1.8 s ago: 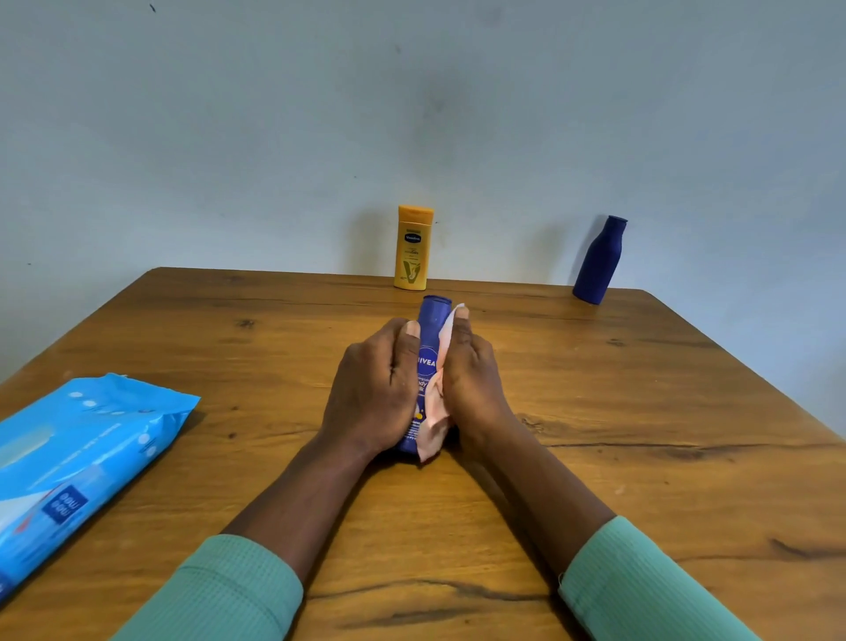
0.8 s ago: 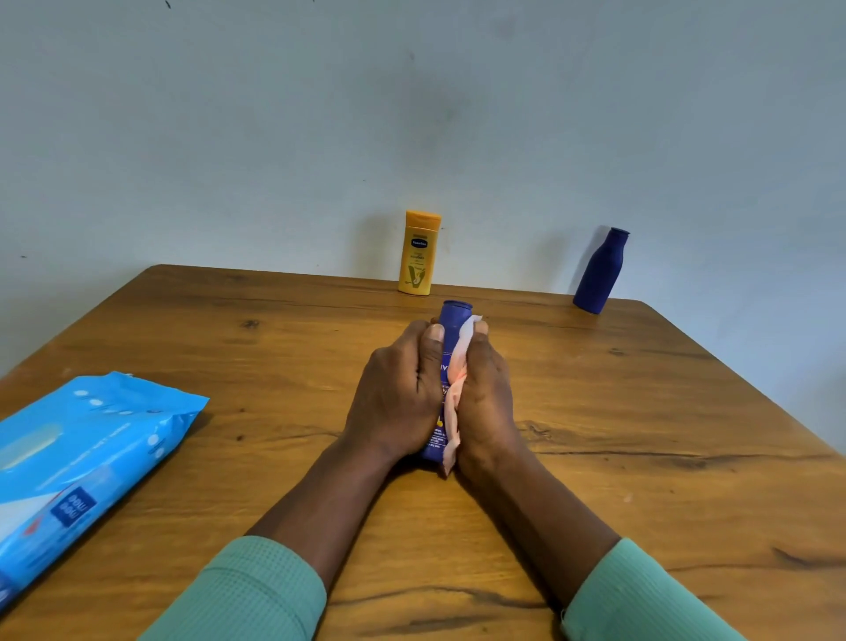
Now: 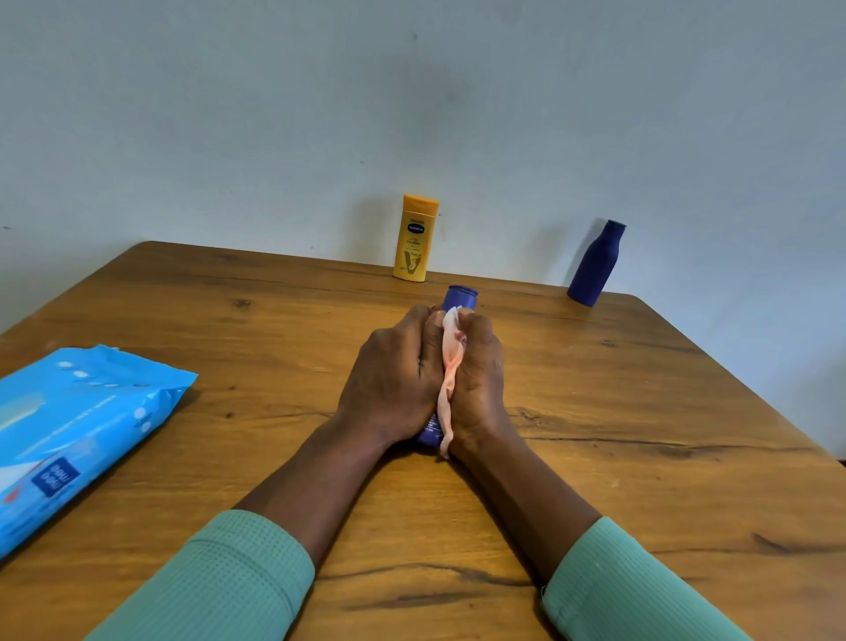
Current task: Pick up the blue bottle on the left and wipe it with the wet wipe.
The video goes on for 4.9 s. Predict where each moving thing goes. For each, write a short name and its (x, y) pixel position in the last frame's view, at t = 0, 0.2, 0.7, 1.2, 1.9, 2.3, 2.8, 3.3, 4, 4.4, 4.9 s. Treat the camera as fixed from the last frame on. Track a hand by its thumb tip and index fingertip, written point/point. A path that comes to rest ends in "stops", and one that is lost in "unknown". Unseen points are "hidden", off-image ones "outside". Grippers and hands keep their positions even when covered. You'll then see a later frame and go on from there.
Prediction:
blue Nivea lotion bottle: (443, 367) (444, 367) (438, 367) (469, 347) (463, 348) (459, 349) (440, 356) (438, 351) (446, 354) (451, 351) (427, 338)
pink wet wipe: (451, 367) (453, 369) (445, 371) (446, 379) (450, 369) (453, 364) (436, 391) (436, 385) (425, 381) (436, 372) (380, 346)
left hand: (445, 318)/(447, 330) (447, 318)/(449, 333) (434, 303)/(428, 303) (435, 351)/(441, 326) (494, 359)/(473, 293) (475, 361)/(443, 316) (452, 379)/(408, 350) (458, 369)/(402, 363) (412, 324)/(407, 346) (434, 335)/(417, 338) (356, 279)/(327, 271)
right hand: (458, 314)/(436, 320) (463, 319)/(442, 324) (454, 311)/(427, 316) (501, 296)/(454, 321) (483, 299)/(437, 314) (495, 303)/(450, 328) (494, 305)/(463, 324) (492, 305)/(458, 329) (492, 309)/(463, 328) (499, 308)/(472, 328) (426, 315)/(436, 324)

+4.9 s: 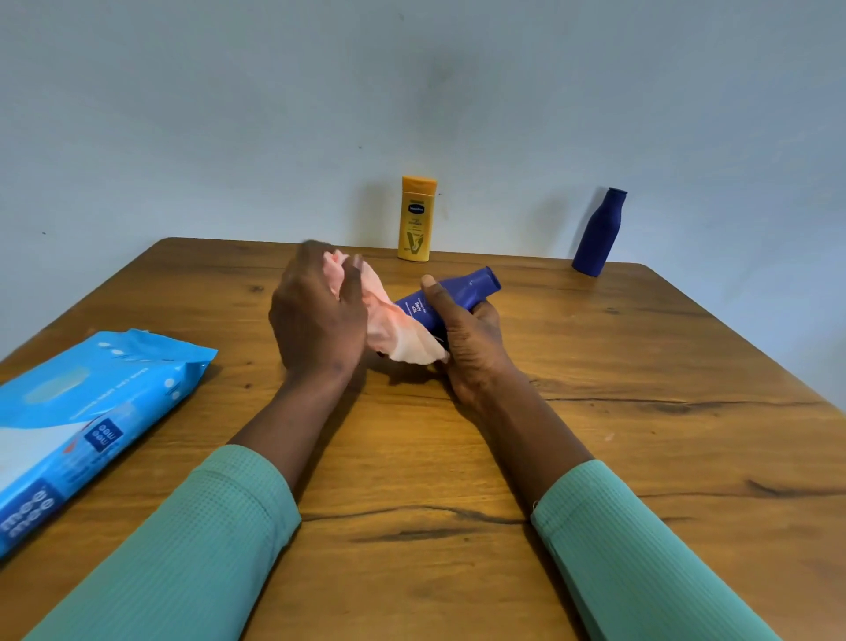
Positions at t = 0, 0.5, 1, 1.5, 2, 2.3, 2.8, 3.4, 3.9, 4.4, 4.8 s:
blue Nivea lotion bottle: (426, 309) (462, 311) (442, 310) (452, 314) (452, 325) (447, 326) (468, 315) (487, 315) stops
pink wet wipe: (381, 317) (436, 329) (396, 298) (399, 317) (402, 332) (395, 328) (389, 314) (446, 330) (425, 308) (424, 306) (449, 328)
left hand: (354, 255)/(327, 250) (468, 345)/(444, 302) (411, 311)/(400, 279) (414, 322)/(408, 303) (424, 333)/(421, 320) (421, 332)/(418, 318) (413, 321)/(404, 298) (460, 323)/(446, 298) (450, 311)/(431, 290) (453, 310)/(435, 292) (462, 322)/(451, 289)
right hand: (422, 286)/(435, 296) (446, 284)/(464, 300) (437, 285)/(452, 297) (447, 279)/(459, 287) (454, 269)/(456, 289) (451, 271)/(455, 290) (484, 269)/(470, 292) (501, 270)/(476, 286) (499, 274)/(481, 287) (498, 272)/(479, 289) (498, 272)/(481, 294)

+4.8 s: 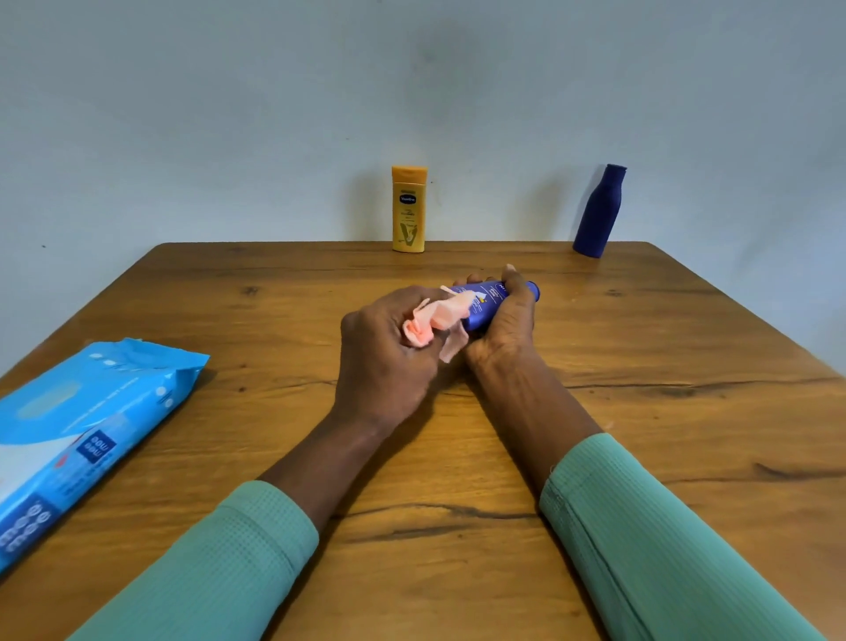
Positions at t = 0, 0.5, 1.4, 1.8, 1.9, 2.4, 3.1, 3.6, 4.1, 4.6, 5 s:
blue Nivea lotion bottle: (485, 303) (481, 303) (481, 303) (488, 294) (495, 267) (439, 293) (415, 301) (410, 305) (414, 318) (411, 297) (405, 306)
pink wet wipe: (440, 321) (440, 325) (424, 312) (410, 313) (366, 277) (396, 264) (370, 262) (362, 267) (371, 272) (360, 266) (356, 268)
left hand: (453, 314)/(441, 281) (459, 316)/(443, 292) (454, 315)/(435, 295) (418, 301)/(396, 281) (387, 273)/(362, 255) (419, 261)/(394, 236) (397, 262)/(391, 256) (387, 265)/(384, 259) (407, 282)/(384, 254) (387, 277)/(378, 257) (388, 280)/(370, 259)
right hand: (492, 260)/(478, 283) (484, 263)/(474, 284) (486, 260)/(474, 281) (499, 244)/(503, 257) (473, 232)/(491, 236) (395, 299)/(406, 256) (393, 316)/(392, 276) (397, 322)/(387, 280) (385, 302)/(397, 277) (391, 307)/(400, 272) (387, 304)/(396, 278)

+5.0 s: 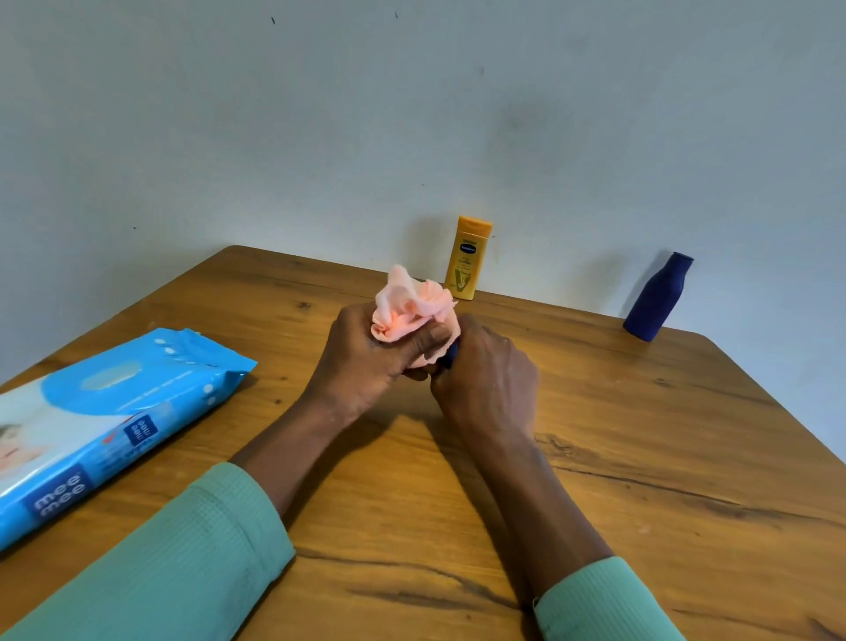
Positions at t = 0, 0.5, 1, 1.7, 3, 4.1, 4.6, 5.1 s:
blue Nivea lotion bottle: (449, 354) (462, 374) (474, 395) (478, 385) (438, 395) (429, 398) (435, 395) (438, 383)
pink wet wipe: (414, 311) (430, 306) (426, 306) (436, 305) (413, 279) hidden hidden (372, 272)
left hand: (443, 328)/(428, 304) (450, 328)/(445, 318) (450, 305)/(443, 298) (449, 311)/(445, 304) (431, 294)/(429, 294) unknown
right hand: (433, 349)/(446, 325) (433, 338)/(450, 327) (414, 356)/(427, 337) (422, 353)/(437, 319) (386, 376)/(397, 350) (377, 381)/(382, 360) (380, 370)/(398, 361) (391, 346)/(408, 347)

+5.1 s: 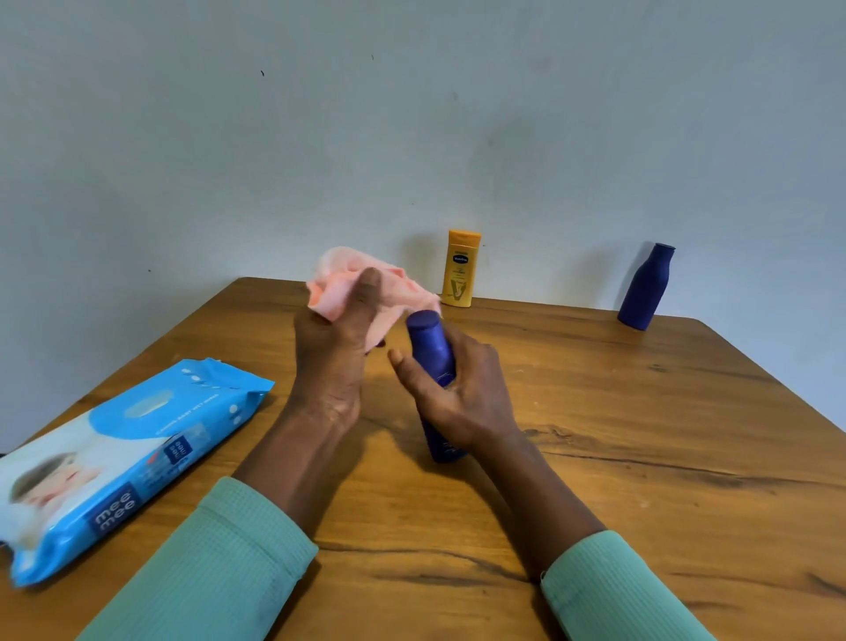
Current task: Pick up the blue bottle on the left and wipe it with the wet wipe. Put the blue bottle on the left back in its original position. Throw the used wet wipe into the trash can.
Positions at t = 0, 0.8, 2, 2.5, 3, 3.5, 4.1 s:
blue Nivea lotion bottle: (438, 383) (415, 298) (300, 249) (300, 249) (300, 249) (300, 249) hidden
pink wet wipe: (370, 291) (365, 377) (371, 368) (356, 353) (71, 361) outside (66, 528)
left hand: (384, 277)/(386, 280) (365, 387)/(364, 355) (379, 365)/(368, 337) (344, 355)/(339, 325) outside/(88, 412) outside (56, 545)/(59, 536)
right hand: (393, 355)/(409, 355) (406, 322)/(423, 289) (328, 284)/(343, 266) (409, 419)/(410, 395) (295, 499)/(304, 458) outside (121, 637)/(149, 575)

